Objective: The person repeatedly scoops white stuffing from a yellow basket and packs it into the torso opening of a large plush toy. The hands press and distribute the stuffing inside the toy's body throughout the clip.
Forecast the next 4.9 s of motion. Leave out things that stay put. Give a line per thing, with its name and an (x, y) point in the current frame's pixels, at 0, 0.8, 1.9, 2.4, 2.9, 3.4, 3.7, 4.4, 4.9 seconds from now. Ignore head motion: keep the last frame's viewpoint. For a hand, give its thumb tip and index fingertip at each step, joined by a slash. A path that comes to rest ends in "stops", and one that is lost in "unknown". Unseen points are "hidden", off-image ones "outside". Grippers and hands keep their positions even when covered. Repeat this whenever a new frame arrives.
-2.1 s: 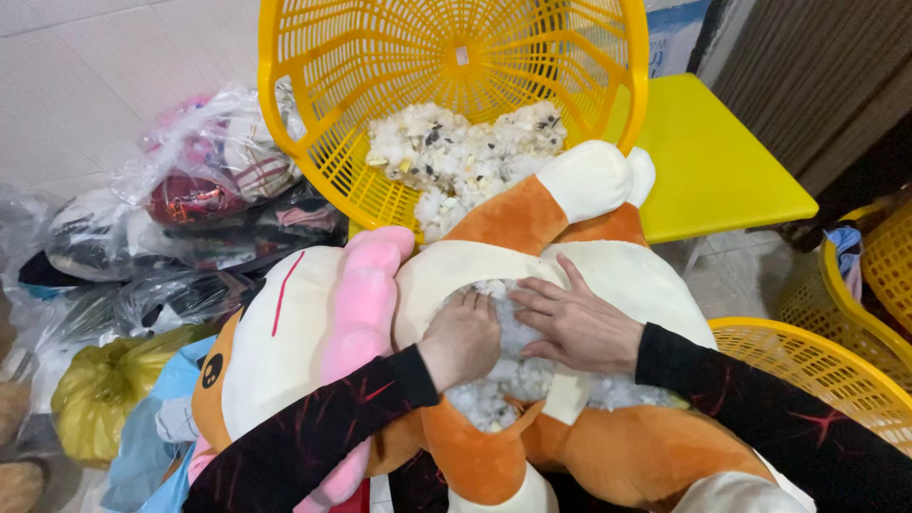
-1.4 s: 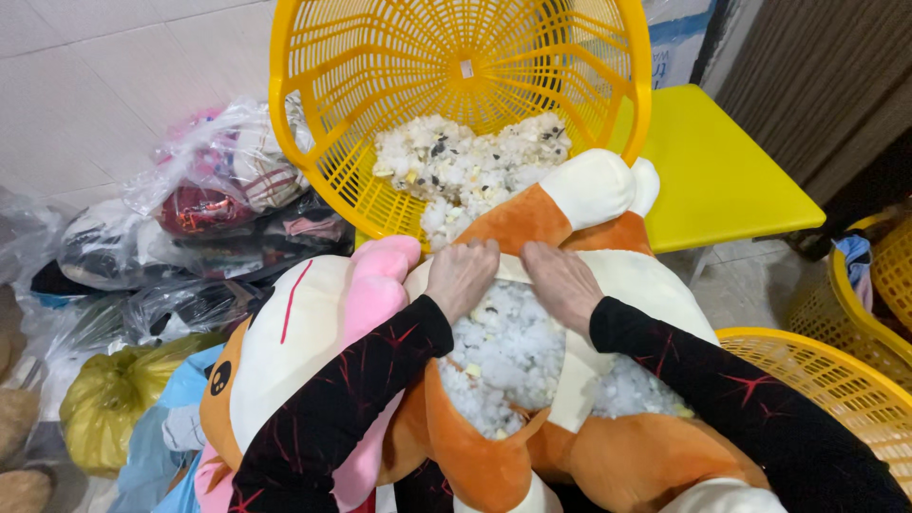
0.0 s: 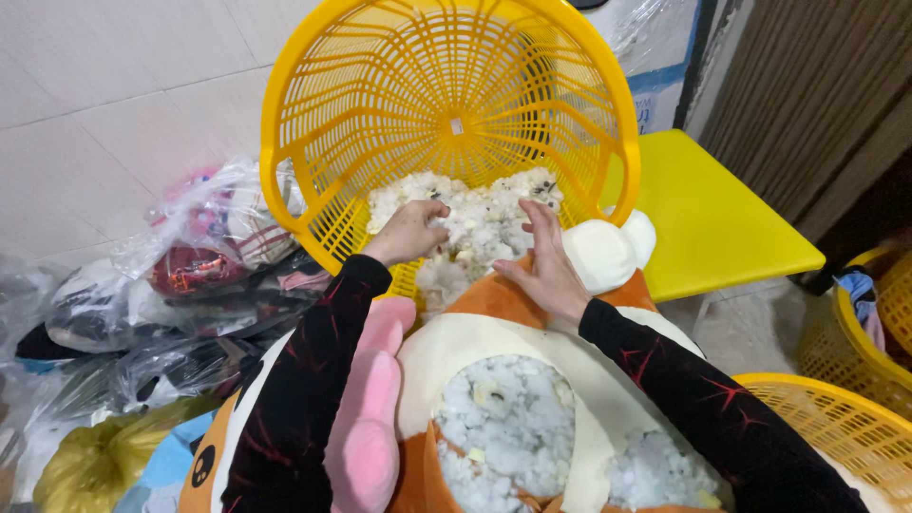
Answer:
large orange and white plush toy: (463, 399) (467, 430) (448, 438) (440, 431) (430, 437) (445, 417) (454, 417) (458, 411) (451, 381)
clump of white stuffing: (477, 239) (512, 408) (479, 422) (454, 390) hidden hidden hidden hidden hidden
left hand: (449, 236)/(450, 219) (467, 465)/(493, 402) (438, 418)/(440, 397) (420, 366)/(411, 357) (466, 423)/(479, 378) (474, 414)/(469, 369) (481, 408)/(468, 363) (448, 269)/(439, 257) (420, 267)/(419, 263)
right hand: (496, 268)/(517, 202) (552, 418)/(536, 361) (517, 448)/(505, 415) (462, 422)/(456, 373) (511, 404)/(493, 373) (511, 440)/(512, 375) (522, 431)/(562, 397) (485, 340)/(496, 323) (469, 319)/(465, 286)

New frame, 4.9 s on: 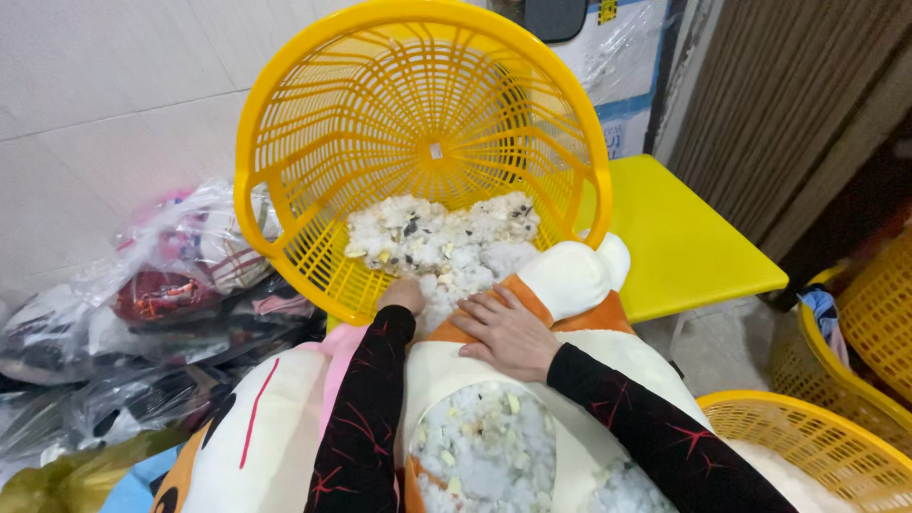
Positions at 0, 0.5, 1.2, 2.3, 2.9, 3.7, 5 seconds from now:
large orange and white plush toy: (449, 413) (461, 467) (461, 467) (453, 462) (446, 464) (438, 427) (460, 469)
clump of white stuffing: (435, 296) (461, 295) (524, 396) hidden hidden hidden hidden
clump of white stuffing: hidden hidden hidden hidden hidden (481, 262) (503, 444)
left hand: (414, 290)/(413, 286) (455, 319)/(459, 305) (491, 433)/(505, 394) (485, 495)/(458, 466) (479, 494)/(498, 443) (436, 273)/(435, 260) (469, 501)/(478, 433)
right hand: (466, 347)/(461, 312) (495, 313)/(513, 247) (532, 394)/(514, 343) (536, 503)/(590, 466) (543, 500)/(519, 463) (497, 268)/(486, 247) (544, 457)/(530, 414)

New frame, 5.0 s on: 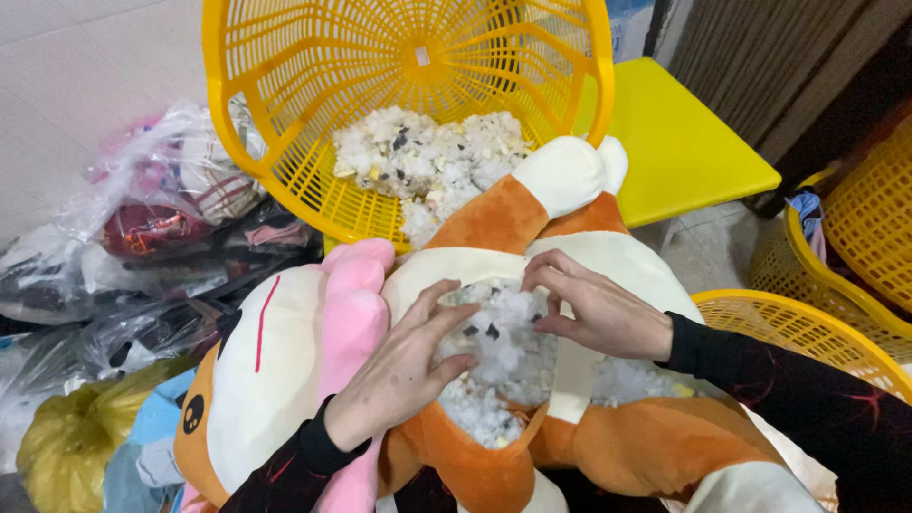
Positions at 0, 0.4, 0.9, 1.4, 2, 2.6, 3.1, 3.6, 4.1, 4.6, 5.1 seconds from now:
large orange and white plush toy: (456, 363) (451, 349) (454, 348) (450, 346) (452, 347) (451, 354) (448, 347) stops
clump of white stuffing: (499, 321) (502, 361) hidden hidden hidden hidden hidden hidden hidden hidden hidden
clump of white stuffing: hidden hidden hidden hidden hidden hidden hidden (499, 145) (451, 152) (479, 152) (494, 316)
left hand: (468, 366)/(476, 310) (488, 390)/(486, 383) (468, 407)/(440, 424) (485, 387)/(486, 371) (492, 396)/(487, 358) (480, 383)/(471, 333) (498, 301)/(486, 280) (505, 255)/(503, 242) (421, 199)/(422, 189) (421, 197)/(409, 177) (467, 335)/(492, 318)
right hand: (537, 331)/(524, 295) (521, 384)/(499, 360) (545, 439)/(562, 390) (527, 326)/(527, 315) (526, 358)/(508, 322) (511, 361)/(513, 328) (498, 184)/(490, 176) (486, 176)/(496, 121) (462, 154)/(447, 132) (464, 123)/(459, 88) (513, 334)/(496, 312)

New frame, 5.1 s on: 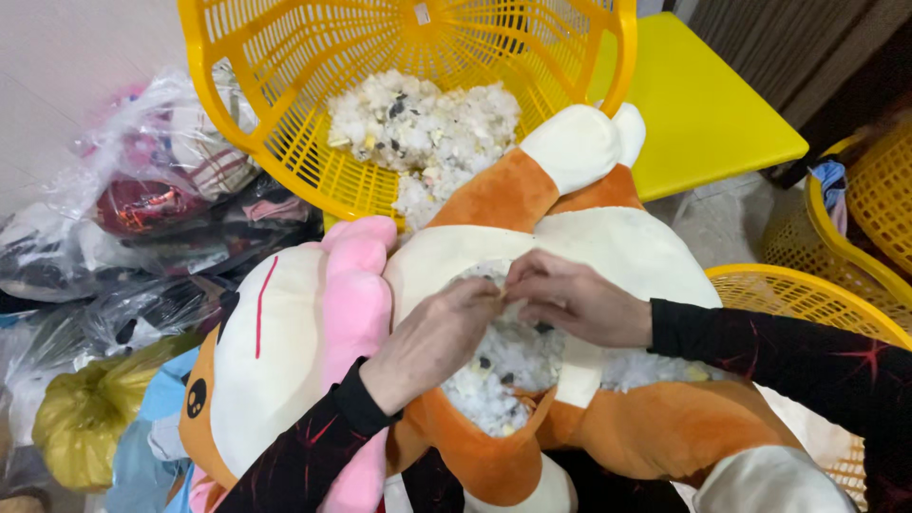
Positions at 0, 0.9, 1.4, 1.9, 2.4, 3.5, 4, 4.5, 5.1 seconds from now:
large orange and white plush toy: (456, 335) (457, 343) (447, 333) (441, 322) (438, 358) (462, 348) (465, 343) (446, 339) (456, 322)
clump of white stuffing: (506, 306) (507, 328) hidden hidden hidden hidden hidden hidden hidden
clump of white stuffing: hidden hidden hidden (475, 141) (503, 241) (495, 322) (503, 320) hidden hidden
left hand: (477, 326)/(504, 308) (488, 383)/(491, 350) (534, 374)/(493, 310) (518, 308)/(501, 301) (471, 277)/(435, 205) (482, 353)/(475, 309) (488, 351)/(476, 329) (466, 252)/(452, 238) (444, 161)/(435, 150)
right hand: (525, 325)/(508, 302) (554, 358)/(530, 331) (466, 148)/(474, 122) (483, 149)/(478, 141) (536, 251)/(503, 243) (514, 372)/(502, 298) (529, 336)/(515, 299) (521, 267)/(511, 242) (496, 157)/(499, 130)

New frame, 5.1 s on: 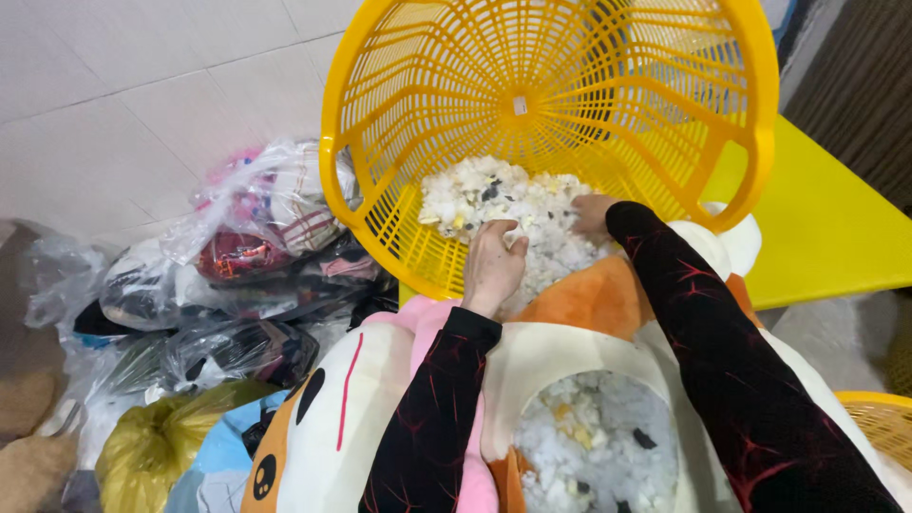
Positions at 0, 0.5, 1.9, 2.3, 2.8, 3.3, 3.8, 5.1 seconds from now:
large orange and white plush toy: (513, 413) (513, 413) (524, 440) (538, 452) (544, 458) (519, 451) (529, 486) (514, 496)
clump of white stuffing: (570, 217) (519, 199) (595, 497) hidden hidden hidden hidden hidden
left hand: (521, 239)/(511, 225) (524, 207)/(480, 173) outside outside outside (549, 505)/(518, 473) (552, 510)/(558, 495) (570, 328)/(530, 252)
right hand: (569, 227)/(572, 197) (533, 226)/(516, 160) outside/(613, 508) outside outside/(586, 496) outside/(627, 502) outside (585, 302)/(575, 292)

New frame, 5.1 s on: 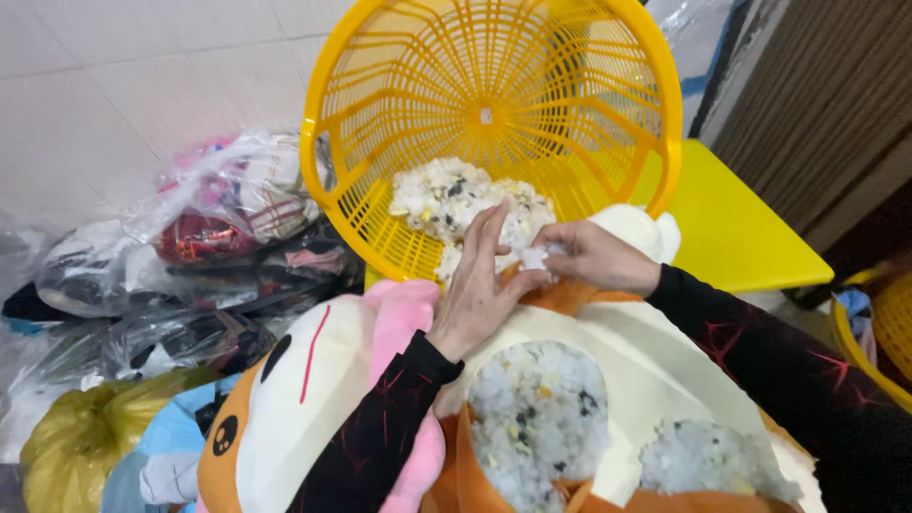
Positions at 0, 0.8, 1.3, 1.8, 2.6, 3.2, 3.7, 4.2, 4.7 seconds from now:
large orange and white plush toy: (484, 399) (494, 409) (482, 418) (485, 411) (468, 366) (483, 390) stops
clump of white stuffing: (537, 258) (534, 442) hidden hidden hidden hidden hidden hidden hidden
clump of white stuffing: hidden hidden hidden hidden (471, 200) (480, 220) (530, 313) (546, 385) (553, 389)
left hand: (531, 268)/(502, 208) outside/(500, 468) (511, 511)/(521, 442) (510, 404)/(499, 392) (505, 289)/(495, 276) (458, 238)/(443, 220) (527, 337)/(519, 316) (514, 426)/(519, 414) (512, 416)/(517, 412)
right hand: (543, 262)/(535, 255) (582, 497)/(576, 445) (593, 500)/(555, 438) (584, 429)/(551, 381) (472, 234)/(463, 203) (485, 216)/(480, 212) (554, 310)/(542, 301) (590, 432)/(557, 393) (592, 424)/(591, 410)

